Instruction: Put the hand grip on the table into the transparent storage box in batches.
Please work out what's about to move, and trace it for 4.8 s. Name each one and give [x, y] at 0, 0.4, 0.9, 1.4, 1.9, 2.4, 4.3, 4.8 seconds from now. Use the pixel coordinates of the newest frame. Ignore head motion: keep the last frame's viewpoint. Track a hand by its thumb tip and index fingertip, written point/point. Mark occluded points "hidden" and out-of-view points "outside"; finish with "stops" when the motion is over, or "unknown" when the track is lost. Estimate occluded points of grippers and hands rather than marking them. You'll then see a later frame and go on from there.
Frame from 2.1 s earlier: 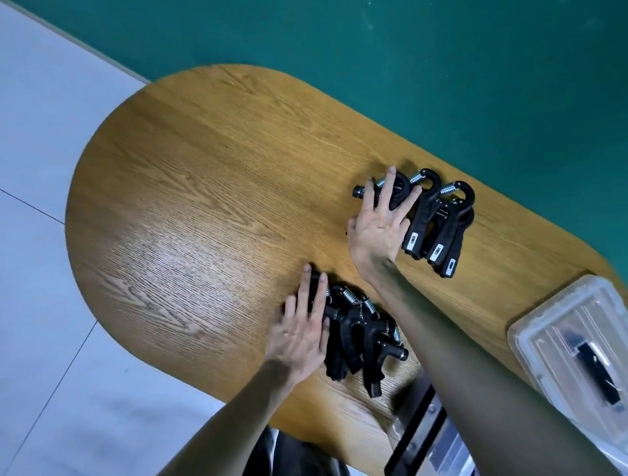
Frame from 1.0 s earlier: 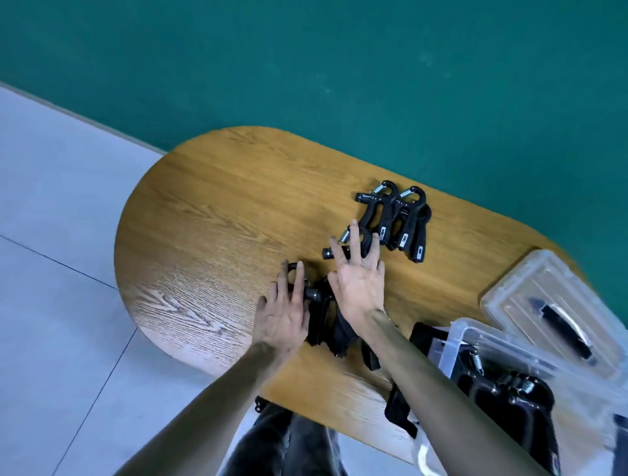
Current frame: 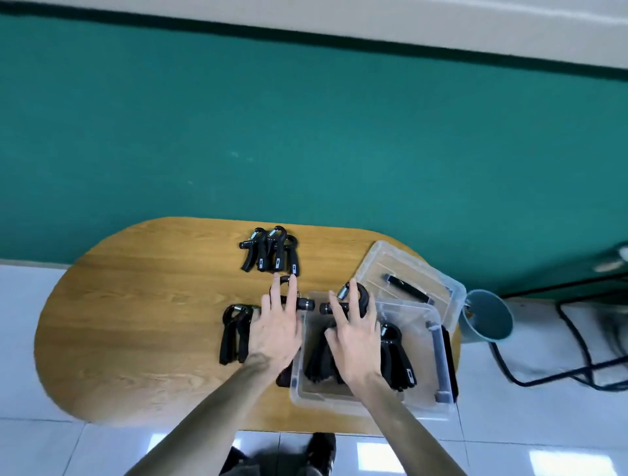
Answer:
black hand grip: [348, 310] [405, 341] [402, 343] [399, 340] [401, 340] [401, 340] hidden hidden
black hand grip: [289, 304] [336, 335] [329, 348] [328, 352] [331, 353] [331, 353] hidden hidden
left hand: [299, 311]/[289, 272] [356, 340]/[353, 302] [354, 351]/[348, 315] [355, 344]/[349, 311] [366, 343]/[349, 315] [325, 336]/[309, 312] [257, 323]/[230, 297] unknown
right hand: [334, 334]/[335, 298] [384, 367]/[387, 330] [386, 357]/[388, 328] [384, 359]/[385, 328] [379, 345]/[380, 321] [342, 335]/[342, 306] [243, 258]/[245, 238] unknown

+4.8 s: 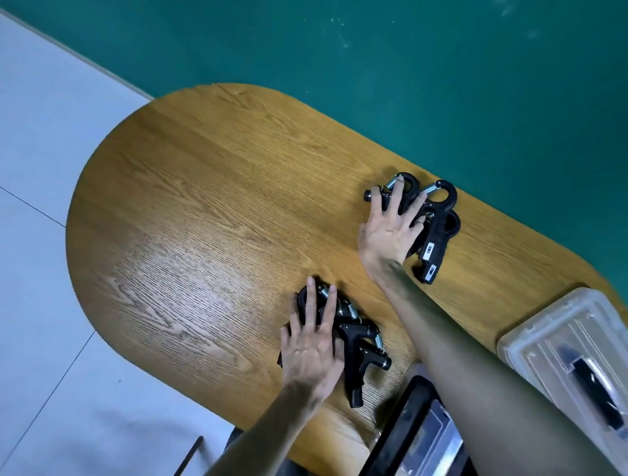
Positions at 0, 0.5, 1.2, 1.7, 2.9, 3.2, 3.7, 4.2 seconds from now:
black hand grip: [397, 218] [400, 221] [430, 301] outside outside outside outside outside
black hand grip: [309, 323] [310, 324] [291, 314] [369, 379] [451, 430] [439, 418] stops

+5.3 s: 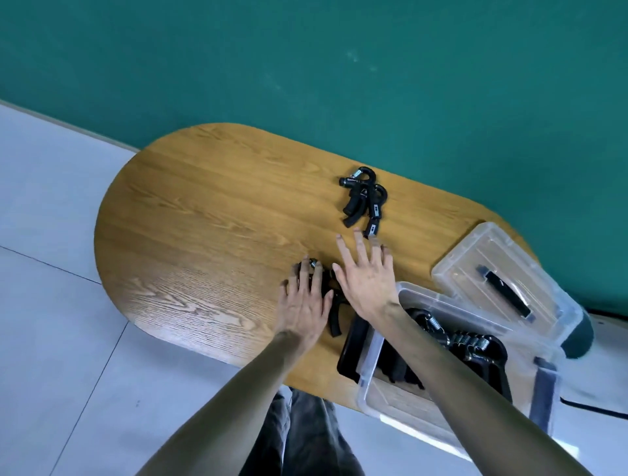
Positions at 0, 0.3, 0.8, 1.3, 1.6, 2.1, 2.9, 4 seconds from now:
black hand grip: [360, 191] [360, 191] [360, 191] [360, 190] [367, 190] [400, 209] [483, 393] [499, 370]
black hand grip: [310, 289] [310, 289] [310, 289] [313, 273] [310, 267] [305, 253] [390, 355] [431, 342]
left hand: [330, 290]/[314, 260] [329, 291]/[312, 261] [312, 301]/[318, 252] [306, 292]/[321, 246] [308, 285]/[319, 241] [299, 274]/[319, 225] [391, 372]/[420, 330] [433, 357]/[446, 318]
right hand: [338, 264]/[345, 235] [332, 237]/[338, 210] [338, 198]/[347, 175] [353, 197]/[350, 171] [360, 201]/[357, 175] [386, 225]/[388, 190] [455, 412]/[470, 368] [477, 378]/[489, 345]

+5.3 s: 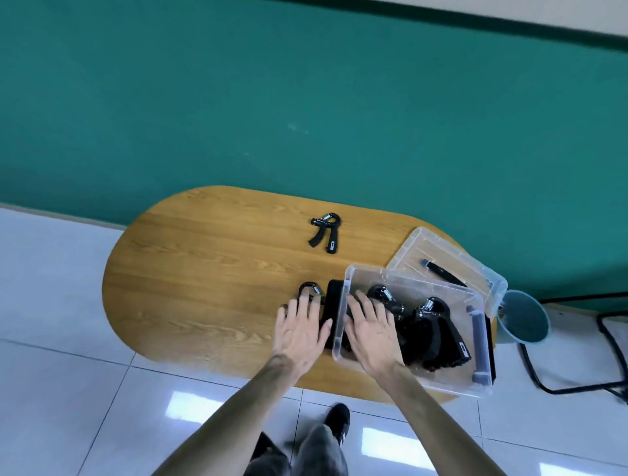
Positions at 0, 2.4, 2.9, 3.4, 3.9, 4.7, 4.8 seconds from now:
black hand grip: [327, 231] [326, 233] [329, 221] [361, 269] [434, 325] [435, 318] [434, 317]
black hand grip: [308, 306] [296, 275] [277, 270] [285, 271] [380, 308] [391, 304] [391, 303]
left hand: [326, 318]/[313, 297] [291, 292]/[298, 256] [288, 278]/[283, 248] [297, 280]/[297, 246] [388, 320]/[393, 285] [403, 315]/[402, 282] [407, 313]/[403, 282]
right hand: [350, 318]/[352, 303] [317, 240]/[314, 218] [320, 228]/[319, 204] [348, 285]/[359, 248] [421, 342]/[442, 308] [425, 326]/[441, 299] [424, 328]/[438, 299]

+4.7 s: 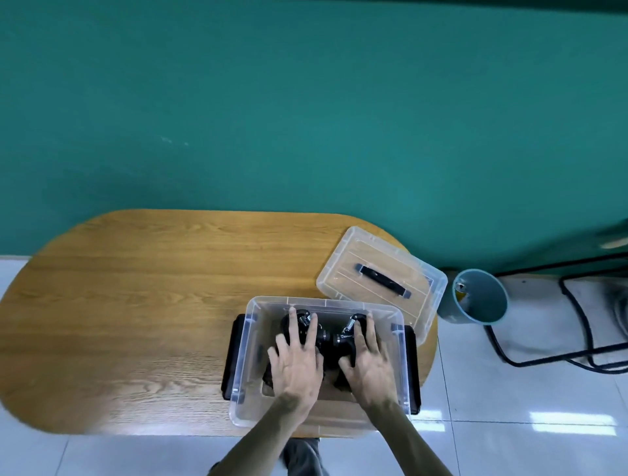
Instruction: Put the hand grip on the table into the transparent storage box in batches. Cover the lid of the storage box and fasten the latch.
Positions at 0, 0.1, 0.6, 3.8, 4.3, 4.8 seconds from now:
transparent box lid with black handle: [383, 281] [383, 281] [383, 281] hidden [389, 254] [392, 245]

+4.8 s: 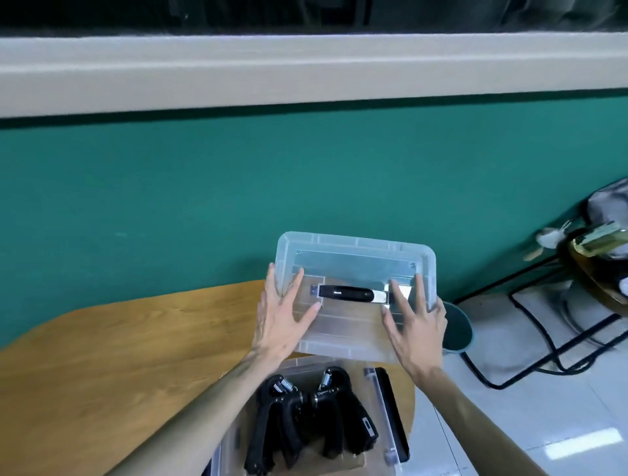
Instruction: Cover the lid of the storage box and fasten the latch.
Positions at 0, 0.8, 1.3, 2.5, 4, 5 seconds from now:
transparent box lid with black handle: [350, 293] [305, 413] [307, 428] stops
left hand: [320, 304]/[300, 269] [269, 436]/[239, 398] [269, 453]/[235, 415] [271, 430]/[251, 395] [266, 429]/[245, 390] [246, 431]/[217, 396]
right hand: [385, 309]/[393, 285] [343, 417]/[345, 381] [346, 435]/[350, 396] [346, 412]/[353, 378] [347, 404]/[354, 371] [364, 407]/[376, 375]

